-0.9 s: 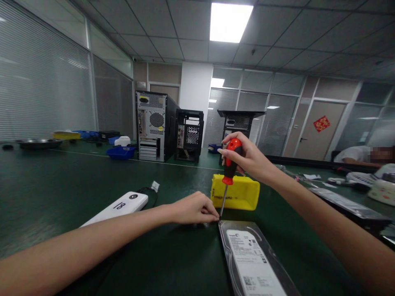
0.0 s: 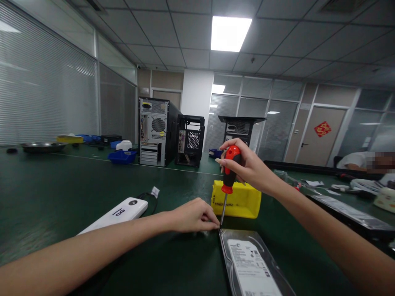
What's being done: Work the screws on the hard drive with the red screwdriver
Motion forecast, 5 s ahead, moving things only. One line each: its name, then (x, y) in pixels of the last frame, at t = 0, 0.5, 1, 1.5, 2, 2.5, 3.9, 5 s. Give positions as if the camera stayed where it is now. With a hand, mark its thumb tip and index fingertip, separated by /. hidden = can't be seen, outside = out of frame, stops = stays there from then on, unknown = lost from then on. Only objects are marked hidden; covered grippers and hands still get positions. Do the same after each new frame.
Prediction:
right hand: (220, 163)/(221, 151) (221, 162)/(220, 151) (220, 161)/(220, 151) (225, 156)/(223, 150) stops

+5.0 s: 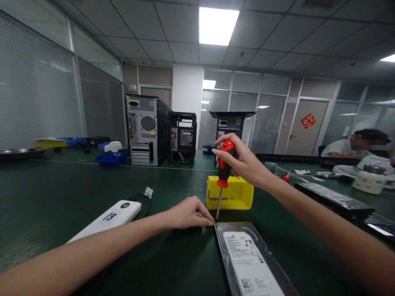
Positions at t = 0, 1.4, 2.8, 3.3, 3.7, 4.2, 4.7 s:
left hand: (213, 226)/(216, 225) (221, 225)/(219, 218) (222, 210)/(219, 212) (222, 209)/(223, 208) (223, 211)/(225, 212) (220, 219)/(223, 220) (219, 221)/(219, 205)
right hand: (217, 152)/(216, 145) (214, 155)/(213, 149) (220, 152)/(221, 148) (218, 152)/(213, 144) (216, 157)/(214, 146) (220, 150)/(209, 145) (220, 159)/(221, 155)

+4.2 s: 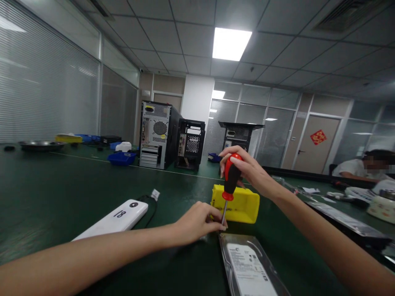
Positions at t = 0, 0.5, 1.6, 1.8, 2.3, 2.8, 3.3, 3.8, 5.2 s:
red and black screwdriver: (229, 188) (235, 189) (247, 181) (267, 170) (271, 205) (295, 249) (289, 248) (277, 248) (223, 178)
silver hard drive: (249, 270) (249, 270) (249, 270) (249, 270) (249, 270) (252, 274) (246, 270) (234, 261) (233, 259)
yellow plastic bin: (235, 204) (235, 204) (232, 203) (225, 199) stops
left hand: (227, 228)/(229, 230) (226, 230)/(225, 214) (215, 204)/(211, 203) (210, 202)/(209, 199) (210, 200)/(206, 196) unknown
right hand: (233, 161)/(221, 155) (231, 170)/(232, 166) (247, 153)/(247, 153) (267, 141)/(269, 140) (251, 210)/(262, 216) (276, 262)/(284, 275) (264, 252)/(275, 267) (255, 251)/(265, 271) (224, 148)/(223, 155)

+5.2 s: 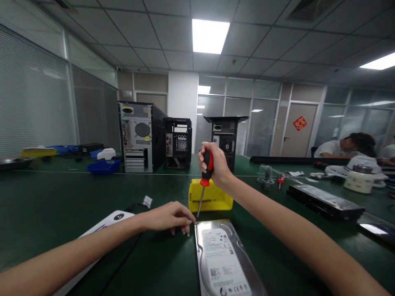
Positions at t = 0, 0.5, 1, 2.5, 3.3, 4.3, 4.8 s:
red and black screwdriver: (206, 176) (205, 177) (205, 177) (206, 177) (197, 178) stops
right hand: (204, 144)/(205, 152) (203, 145)/(204, 153) (203, 145)/(203, 153) (205, 144)/(205, 153) (192, 158)/(191, 153) (197, 147)/(191, 151) (193, 155)/(196, 152)

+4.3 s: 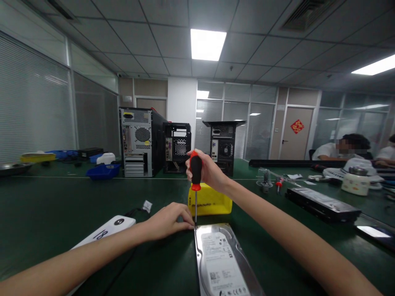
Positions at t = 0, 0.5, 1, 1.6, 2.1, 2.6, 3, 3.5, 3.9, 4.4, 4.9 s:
red and black screwdriver: (196, 181) (198, 182) (196, 182) (202, 178) (217, 172) (204, 179) (202, 181) stops
right hand: (196, 152)/(190, 156) (192, 160)/(195, 157) (192, 158)/(192, 158) (205, 146)/(200, 153) (210, 150)/(219, 151) (199, 156)/(207, 155) (197, 158)/(204, 156) (199, 156)/(195, 154) (202, 157)/(200, 155) (199, 160)/(201, 157) (195, 165)/(195, 156)

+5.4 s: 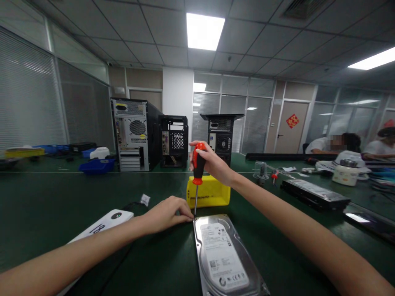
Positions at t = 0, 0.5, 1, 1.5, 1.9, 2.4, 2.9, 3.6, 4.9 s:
left hand: (193, 220)/(195, 222) (192, 220)/(195, 222) (191, 220)/(194, 222) (192, 220)/(194, 222) (192, 220)/(194, 222) (192, 220)/(195, 223) (193, 221)/(195, 223) (190, 207)/(186, 214) (188, 197)/(190, 197)
right hand: (199, 151)/(194, 146) (194, 155)/(199, 152) (197, 151)/(195, 148) (200, 147)/(196, 151) (202, 145)/(196, 152) (202, 144)/(193, 153) (202, 143)/(192, 154) (199, 145)/(193, 154) (199, 145)/(192, 151)

